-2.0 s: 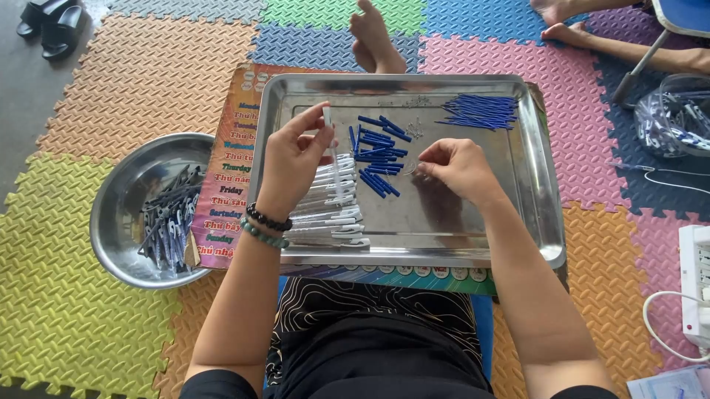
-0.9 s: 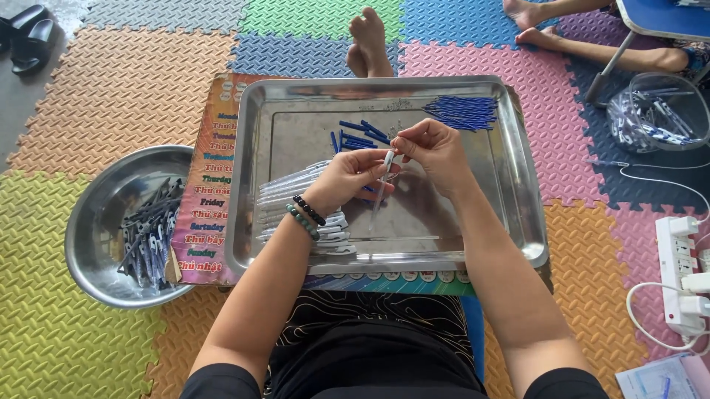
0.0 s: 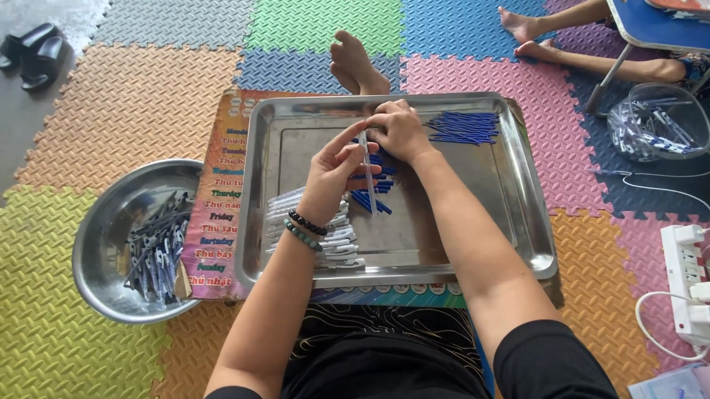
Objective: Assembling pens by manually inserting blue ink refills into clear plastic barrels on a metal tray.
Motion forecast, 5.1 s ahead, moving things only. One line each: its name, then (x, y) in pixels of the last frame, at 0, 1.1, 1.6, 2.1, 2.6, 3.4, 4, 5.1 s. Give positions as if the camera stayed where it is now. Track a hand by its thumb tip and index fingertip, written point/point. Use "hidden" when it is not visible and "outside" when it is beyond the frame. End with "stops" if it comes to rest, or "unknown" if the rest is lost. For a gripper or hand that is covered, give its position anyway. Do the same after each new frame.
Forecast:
clear pen barrel with white clip: (367, 168) (383, 194) (387, 183) (390, 191) (389, 192) (362, 162) (371, 186) (385, 206)
blue pen plunger: hidden hidden hidden hidden hidden hidden (395, 153) (406, 164)
bunch of thin blue ink refills: (464, 127) (461, 158) (452, 158) hidden hidden (457, 150) stops
left hand: (359, 149)/(358, 122) (389, 179)/(395, 154) (387, 170)/(392, 141) (393, 178)/(399, 151) (395, 179)/(400, 153) (356, 140)/(353, 111) (376, 161)/(377, 139) (391, 193)/(398, 171)
right hand: (368, 132)/(365, 126) (480, 149)/(480, 141) (462, 156)/(462, 154) (422, 124)/(453, 79) (424, 128)/(459, 87) (379, 203)/(380, 196) (404, 157)/(402, 152) (411, 150)/(418, 145)

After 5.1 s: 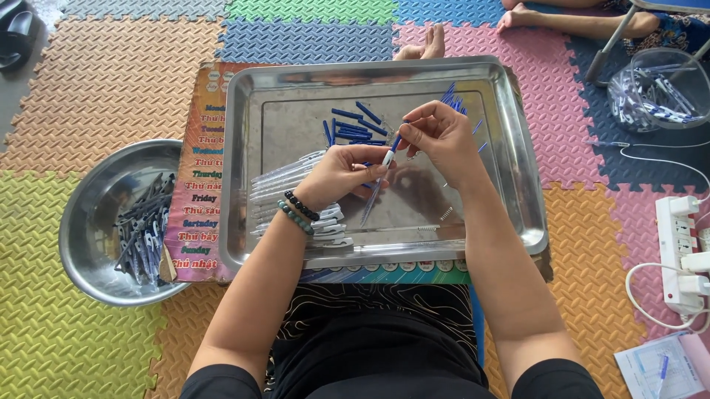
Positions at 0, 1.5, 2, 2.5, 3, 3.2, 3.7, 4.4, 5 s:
clear pen barrel with white clip: (377, 186) (376, 188) (358, 184) (104, 165) hidden hidden hidden hidden hidden
small metal spring: hidden hidden hidden hidden hidden (465, 227) (445, 225) (399, 186) (398, 192)
left hand: (383, 173)/(389, 150) (382, 171)/(385, 154) (364, 159)/(366, 129) (107, 171)/(93, 153) (313, 196)/(316, 193) (311, 204)/(314, 196) (324, 189)/(333, 176) (393, 220)/(397, 192) (388, 219)/(395, 195)
right hand: (401, 127)/(409, 121) (389, 146)/(400, 153) (405, 157)/(409, 153) (437, 232)/(433, 227) (449, 198)/(442, 188) (473, 214)/(472, 202) (445, 224)/(448, 218) (400, 184)/(407, 171) (398, 198)/(402, 189)

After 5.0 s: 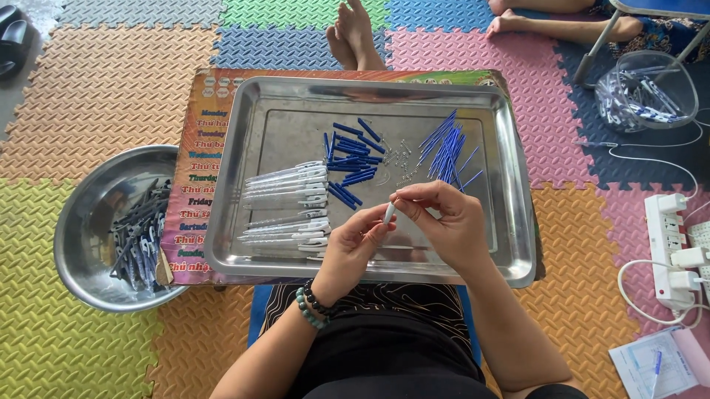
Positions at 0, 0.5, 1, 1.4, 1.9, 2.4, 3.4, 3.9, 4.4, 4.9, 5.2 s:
clear pen barrel with white clip: (387, 217) (381, 222) (399, 222) (385, 216) (392, 220) (388, 220) (395, 227) (392, 227) (373, 216) (366, 207) (388, 214)
thin blue ink refill: hidden hidden hidden (452, 166) (420, 174) (397, 177) hidden hidden hidden hidden hidden
pile of blue pen plungers: (353, 158) (353, 158) (353, 158) (353, 158) (353, 158) (353, 158) (344, 163) (379, 174) (392, 185) (406, 167) (406, 167)
left hand: (385, 225)/(391, 201) (380, 226)/(383, 202) (401, 226)/(403, 203) (384, 224)/(388, 200) (391, 226)/(394, 200) (386, 225)/(389, 199) (395, 235)/(398, 210) (390, 236)/(395, 212) (372, 218)/(375, 196) (366, 212)/(366, 190) (386, 221)/(389, 197)
right hand: (394, 205)/(398, 196) (402, 268)/(410, 266) (453, 203)/(451, 200) (454, 162)/(449, 142) (423, 167)/(452, 115) (407, 178)/(402, 150) (337, 191)/(326, 163) (358, 185)/(356, 167) (367, 178)/(367, 174) (403, 191)/(403, 186) (424, 176)/(421, 172)

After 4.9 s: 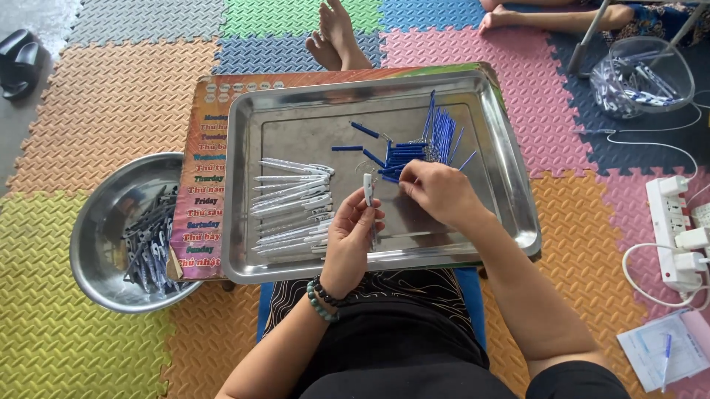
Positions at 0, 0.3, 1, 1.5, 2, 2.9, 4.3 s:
clear pen barrel with white clip: (369, 203) (391, 209) (409, 213) (403, 213) stops
left hand: (370, 207)/(369, 187) (389, 216)/(391, 193) (405, 230)/(410, 203) (396, 224)/(402, 199) (399, 230)/(403, 201) stops
right hand: (405, 188)/(405, 183) (425, 170)/(422, 166) (427, 179)/(419, 161) (423, 173)/(422, 157) (425, 166)/(424, 154) (420, 175)/(419, 166) (416, 180)/(423, 185)

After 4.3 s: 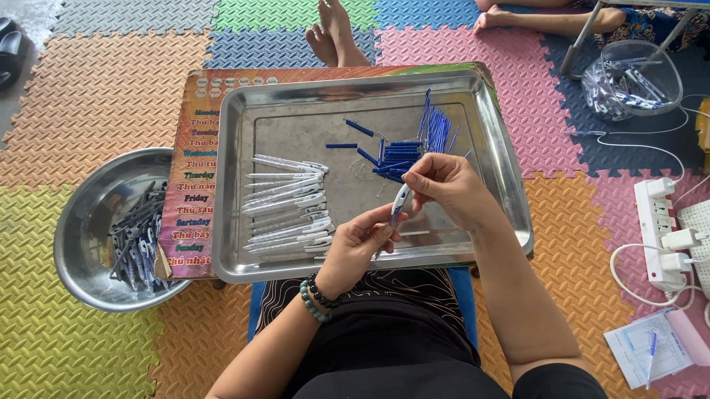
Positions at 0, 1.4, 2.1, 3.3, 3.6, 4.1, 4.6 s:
clear pen barrel with white clip: (395, 215) (385, 208) (91, 198) hidden hidden hidden hidden
thin blue ink refill: (465, 157) (465, 157) (465, 157) (465, 157) (465, 157) (465, 157) (455, 195)
left hand: (389, 227)/(395, 200) (381, 219)/(384, 193) (94, 227)/(82, 201) (385, 223)/(385, 209) stops
right hand: (405, 176)/(412, 181) (436, 156)/(441, 156) (396, 195)/(383, 188) (397, 182)/(402, 174) (399, 190)/(403, 182) (416, 179)/(413, 174) (467, 177)/(469, 174)

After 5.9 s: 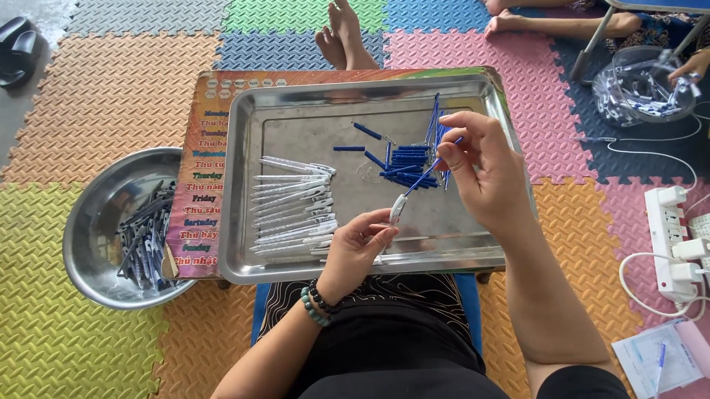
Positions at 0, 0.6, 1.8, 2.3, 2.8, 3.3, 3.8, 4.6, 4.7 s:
right hand: (441, 143)/(447, 118) (422, 163)/(422, 161) (415, 189)/(412, 187) (413, 180)/(413, 162) (428, 177)/(421, 169) (421, 188)/(414, 188) (415, 194)/(414, 199) stops

